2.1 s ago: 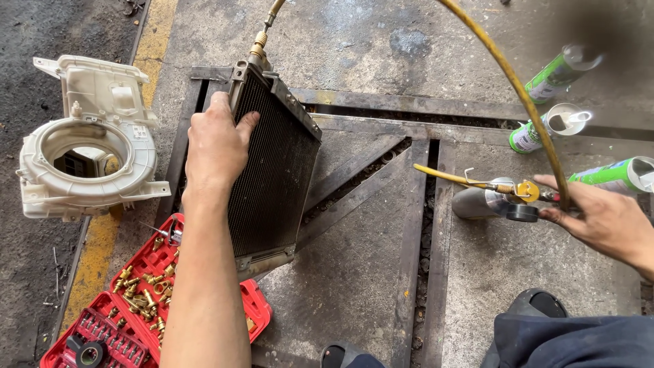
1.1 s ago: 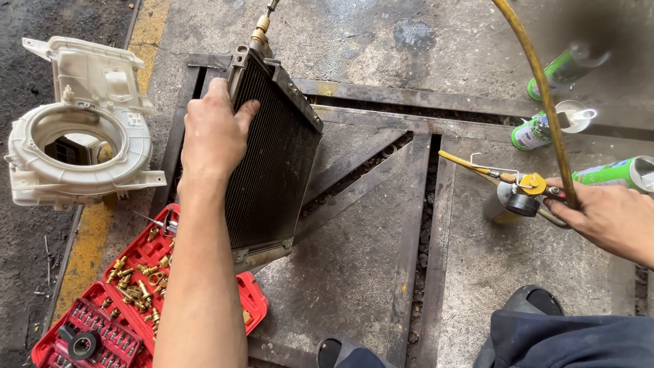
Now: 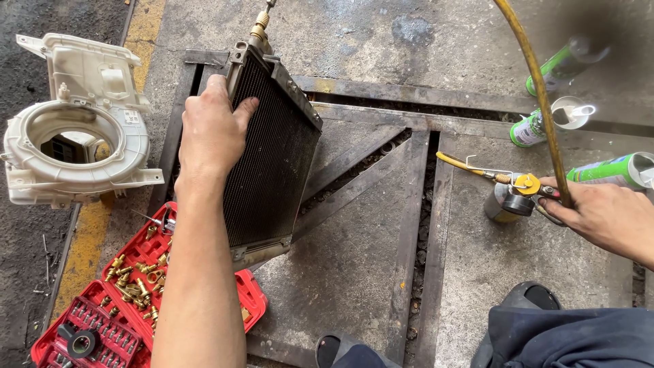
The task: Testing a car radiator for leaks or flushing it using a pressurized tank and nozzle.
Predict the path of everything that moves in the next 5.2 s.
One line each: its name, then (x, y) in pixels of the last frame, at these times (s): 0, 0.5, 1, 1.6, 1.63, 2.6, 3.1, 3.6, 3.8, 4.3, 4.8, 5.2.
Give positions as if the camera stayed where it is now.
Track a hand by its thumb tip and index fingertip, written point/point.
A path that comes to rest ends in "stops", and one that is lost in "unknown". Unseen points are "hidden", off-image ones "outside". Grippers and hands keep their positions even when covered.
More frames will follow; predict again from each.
silver pressure canister with gauge and yellow hose: (507, 200) (507, 200) (508, 201) (494, 193) (493, 195) (508, 187) (506, 194) (505, 193) (501, 194) stops
right hand: (546, 206)/(541, 182) (546, 207)/(541, 183) (545, 206)/(544, 183) (573, 195)/(568, 181) (570, 195)/(566, 182) (568, 205)/(572, 196) (565, 204)/(573, 198) (559, 215)/(571, 180) (560, 219)/(576, 176) (565, 221)/(582, 171) (571, 216)/(597, 165) (626, 190)/(637, 164)

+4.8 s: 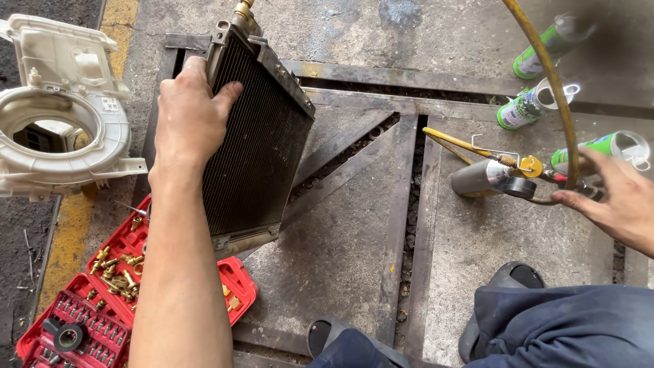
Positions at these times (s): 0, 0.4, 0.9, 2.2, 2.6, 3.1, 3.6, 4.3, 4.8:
black finned car radiator: (251, 141) (249, 141) (255, 150) (261, 139) (270, 142) stops
silver pressure canister with gauge and yellow hose: (483, 178) (483, 178) (483, 178) (486, 189) (470, 198) (462, 205) (461, 199) (495, 173) (494, 172)
left hand: (238, 85)/(216, 86) (236, 84)/(213, 84) (241, 90)/(214, 89) (249, 84)/(227, 81) (264, 88)/(244, 83) (269, 87)/(244, 81) stops
right hand: (555, 200)/(580, 150) (610, 172)/(620, 147) (634, 119)/(594, 139) (487, 256)/(488, 206) (464, 273)/(462, 229) (467, 283)/(435, 240) (474, 271)/(439, 225) (526, 178)/(539, 143) (528, 168)/(545, 148)

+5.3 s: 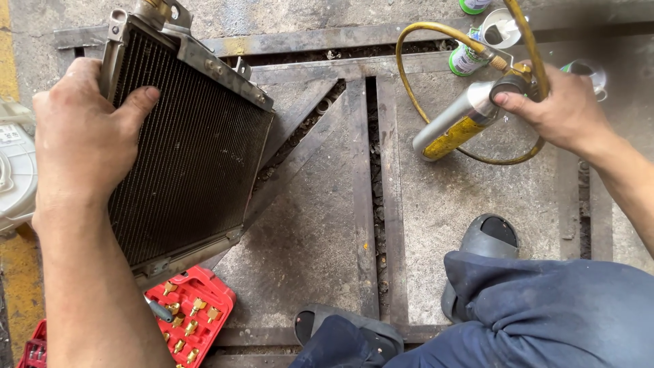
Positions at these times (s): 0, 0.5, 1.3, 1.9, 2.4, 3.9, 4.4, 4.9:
black finned car radiator: (184, 150) (187, 150) (183, 149) (185, 152) (182, 153) hidden hidden (166, 129)
silver pressure canister with gauge and yellow hose: (460, 122) (458, 124) (464, 154) (440, 140) (450, 147) hidden hidden (421, 156)
right hand: (497, 103)/(521, 99) (503, 104)/(522, 102) (489, 172)/(501, 102) (505, 170)/(495, 110) (531, 124)/(491, 118) unknown

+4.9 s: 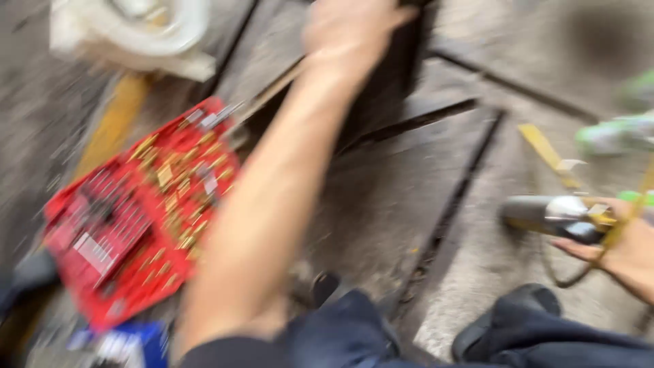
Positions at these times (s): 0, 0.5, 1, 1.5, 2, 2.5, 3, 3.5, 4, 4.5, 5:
black finned car radiator: (378, 66) (399, 169) (400, 173) (401, 176) (440, 182) (445, 192) (428, 182) stops
silver pressure canister with gauge and yellow hose: (550, 217) (625, 235) (633, 228) (650, 207) outside (649, 221) (630, 221) (617, 222) (622, 220) (613, 220) (608, 220)
left hand: (407, 26)/outside (372, 78)/(353, 100) (363, 96)/(355, 115) (365, 108)/(341, 119) (439, 113)/(416, 106) (463, 76)/(437, 70) (424, 100)/(404, 100) (433, 100)/(411, 104) (444, 92)/(423, 92) (445, 95)/(425, 97) (450, 98)/(428, 101)
right hand: (556, 239)/(593, 201) outside (650, 229)/outside outside outside outside (634, 231)/outside (620, 233)/outside (616, 234)/outside (607, 235)/(650, 197) (606, 236)/(646, 197)

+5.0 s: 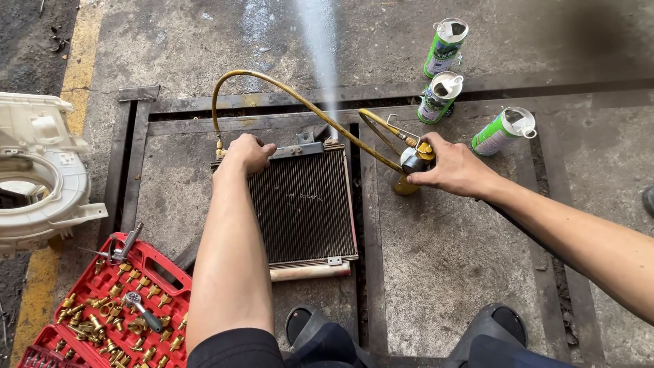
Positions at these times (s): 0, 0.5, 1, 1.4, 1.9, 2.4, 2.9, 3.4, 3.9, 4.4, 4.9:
silver pressure canister with gauge and yellow hose: (411, 170) (410, 168) (409, 170) (410, 169) (410, 169) (410, 170) (410, 160) (458, 172) (461, 195) (462, 194) (469, 197)
left hand: (273, 147)/(266, 156) (274, 145)/(267, 154) (276, 146)/(269, 155) (276, 145)/(269, 156) (277, 145)/(269, 155) (318, 158)/(315, 162) (388, 173)/(395, 182) (352, 171)/(357, 175) (374, 191)/(365, 187) (319, 182)/(305, 179) (355, 214)/(338, 175)
right hand: (410, 181)/(424, 143) (409, 182)/(423, 143) (408, 184)/(422, 148) (408, 184)/(421, 147) (408, 185)/(422, 148) (408, 186)/(421, 148) (417, 171)/(433, 135) (479, 181)/(483, 147) (471, 216)/(482, 175) (475, 219)/(482, 175) (479, 221)/(486, 176)

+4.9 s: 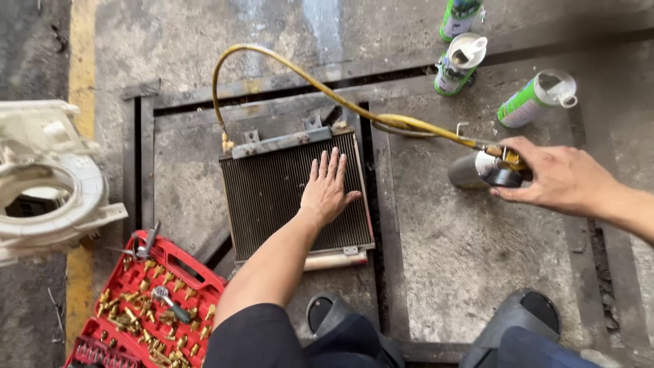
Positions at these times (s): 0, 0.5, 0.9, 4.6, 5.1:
left hand: (360, 192)/(341, 153) (367, 183)/(353, 152) (331, 196)/(308, 171) (331, 252)/(309, 232) (332, 266)/(343, 275)
right hand: (491, 195)/(499, 146) (499, 202)/(509, 151) (515, 201)/(526, 155) unknown

